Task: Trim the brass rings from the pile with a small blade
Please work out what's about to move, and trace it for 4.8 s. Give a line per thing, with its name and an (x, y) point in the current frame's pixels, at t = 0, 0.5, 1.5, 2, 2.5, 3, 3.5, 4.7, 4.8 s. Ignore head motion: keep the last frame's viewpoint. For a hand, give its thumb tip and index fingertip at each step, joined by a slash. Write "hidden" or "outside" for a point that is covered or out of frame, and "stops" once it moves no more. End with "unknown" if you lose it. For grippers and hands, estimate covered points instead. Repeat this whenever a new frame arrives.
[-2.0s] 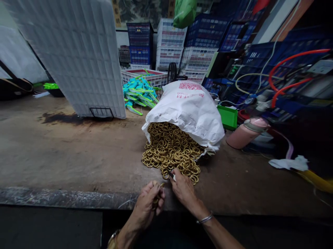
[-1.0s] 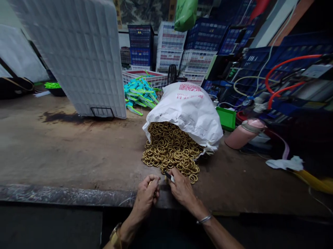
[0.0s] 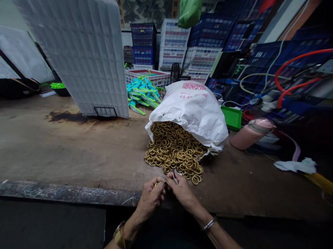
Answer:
small blade with white handle: (175, 178) (173, 184) (173, 172) (169, 169) (180, 177) (182, 174) (175, 168) (173, 179) (173, 179)
handful of brass rings: (156, 186) (153, 186) (150, 223) hidden hidden hidden hidden hidden hidden
brass ring: hidden hidden hidden (166, 171) (172, 177) (172, 183) hidden (169, 176) (172, 179)
left hand: (166, 181)/(166, 187) (162, 179)/(162, 185) (158, 222)/(153, 228) unknown
right hand: (166, 177)/(168, 183) (171, 183)/(166, 183) (172, 173)/(172, 172) (173, 171)/(171, 169) (175, 175)/(170, 173) (170, 176)/(169, 179) (165, 169)/(168, 176) (178, 184)/(169, 181) (181, 183)/(173, 179)

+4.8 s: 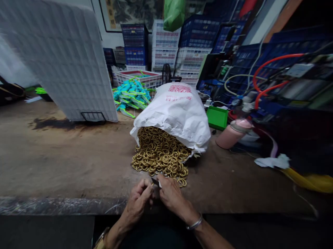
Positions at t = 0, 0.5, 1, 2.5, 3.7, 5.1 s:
small blade with white handle: (158, 183) (186, 186) (182, 184) (178, 188) (191, 185) (170, 188)
brass ring: (153, 185) (155, 198) (158, 207) hidden hidden hidden
brass ring: hidden (175, 183) (173, 185) (169, 189) (161, 197) hidden
left hand: (153, 187)/(151, 196) (156, 194)/(157, 195) (161, 193)/(161, 199) (170, 189)/(170, 197) (162, 193)/(162, 199) (164, 190)/(162, 197)
right hand: (165, 187)/(158, 183) (184, 185)/(182, 180) (181, 185)/(179, 177) (170, 183)/(172, 188) (190, 184)/(190, 182) (161, 186)/(162, 188)

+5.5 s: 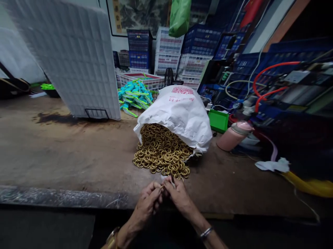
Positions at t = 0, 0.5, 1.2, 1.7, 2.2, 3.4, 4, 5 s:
small blade with white handle: (173, 182) (165, 190) (181, 185) (175, 182) (174, 181) (172, 182) (170, 187) (180, 180)
handful of brass rings: hidden hidden (151, 201) (151, 199) (153, 190) hidden hidden hidden
brass ring: (162, 187) (159, 188) (155, 190) hidden hidden hidden hidden hidden
brass ring: hidden hidden (173, 183) (171, 183) (163, 187) (161, 187) (161, 194) hidden
left hand: (161, 186)/(160, 194) (160, 185)/(159, 193) (156, 183)/(158, 190) (156, 185)/(156, 189) (162, 189)/(166, 184) (159, 186)/(159, 193) (161, 193)/(159, 202) (158, 185)/(158, 186)
right hand: (164, 180)/(165, 187) (170, 197)/(161, 191) (180, 186)/(178, 183) (174, 183)/(175, 181) (164, 184)/(166, 185) (164, 181)/(164, 189) (175, 193)/(168, 187) (173, 177)/(173, 177)

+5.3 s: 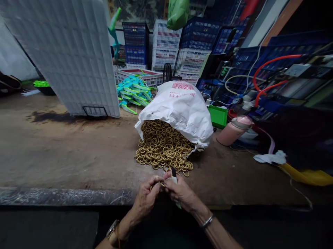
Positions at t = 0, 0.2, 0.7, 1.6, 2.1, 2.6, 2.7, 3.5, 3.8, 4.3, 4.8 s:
small blade with white handle: (175, 179) (175, 181) (171, 180) (166, 187) (177, 177) (171, 172) (172, 172) (170, 180) (170, 180) (170, 180) (166, 186)
brass ring: hidden hidden hidden hidden (169, 173) (168, 174) (168, 174) (162, 186) (161, 185) (161, 184) (159, 182)
left hand: (163, 183)/(167, 181) (163, 185)/(169, 184) (163, 184)/(162, 195) (159, 182)/(157, 190) (156, 183)/(159, 191) (152, 179)/(154, 184) (153, 179)/(154, 184) (160, 186)/(165, 188) (160, 185)/(164, 190) (160, 183)/(159, 190) (158, 181)/(156, 188)
right hand: (164, 180)/(165, 178) (165, 181)/(165, 181) (161, 180)/(165, 186) (170, 194)/(161, 189) (180, 180)/(174, 175) (170, 173)/(171, 170) (170, 173)/(171, 171) (162, 186)/(163, 187) (162, 180)/(163, 190) (161, 178)/(162, 187) (166, 189)/(161, 189)

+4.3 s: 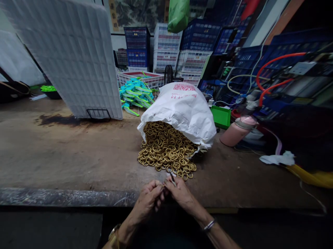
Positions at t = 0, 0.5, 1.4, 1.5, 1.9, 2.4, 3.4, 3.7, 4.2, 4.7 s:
small blade with white handle: (173, 181) (170, 187) (185, 177) (183, 177) (185, 174) (182, 178) (181, 177) (179, 183) (174, 186) (192, 175)
handful of brass rings: hidden hidden (155, 200) (155, 199) (156, 195) (160, 186) hidden hidden (160, 189) (157, 196)
brass ring: hidden hidden hidden hidden (179, 178) (171, 176) (172, 181) (171, 180) (170, 181) (163, 185)
left hand: (163, 185)/(163, 192) (161, 182)/(160, 190) (159, 183)/(164, 192) (160, 184)/(162, 189) (159, 181)/(159, 186) (170, 178)/(170, 182) (172, 180)/(172, 188) (172, 180)/(169, 187) (172, 182)/(168, 190) (162, 180)/(164, 189)
right hand: (164, 180)/(166, 189) (169, 190)/(164, 191) (184, 177)/(182, 173) (181, 176)/(181, 173) (184, 175)/(182, 173) (172, 176)/(174, 180) (173, 174)/(173, 183) (175, 181)/(171, 185) (179, 192)/(170, 185) (191, 176)/(187, 174)

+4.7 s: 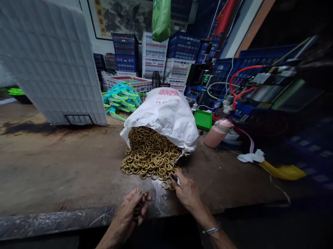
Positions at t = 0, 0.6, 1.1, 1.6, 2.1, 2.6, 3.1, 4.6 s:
small blade with white handle: (176, 180) (168, 182) (157, 185) (156, 186) (155, 185) (152, 194) (177, 183) (161, 186)
handful of brass rings: (138, 208) (133, 203) (135, 201) (136, 199) (137, 203) (138, 208) (139, 212) (141, 200)
brass ring: (165, 185) (164, 184) (149, 187) (146, 189) (144, 191) (145, 191) (144, 196) hidden
brass ring: (172, 186) (172, 186) (172, 186) (172, 186) (172, 186) (172, 186) (172, 186) (151, 191)
left hand: (143, 190)/(147, 199) (138, 185)/(140, 191) (150, 185)/(150, 194) (146, 192)/(149, 198) (142, 191)/(143, 200) (144, 190)/(144, 199) (144, 195)/(146, 203) (152, 192)/(155, 201)
right hand: (176, 181)/(172, 179) (167, 184)/(166, 181) (152, 187)/(151, 187) (147, 184)/(149, 192) (146, 183)/(148, 193) (155, 197)/(147, 193) (175, 184)/(172, 181) (154, 184)/(154, 196)

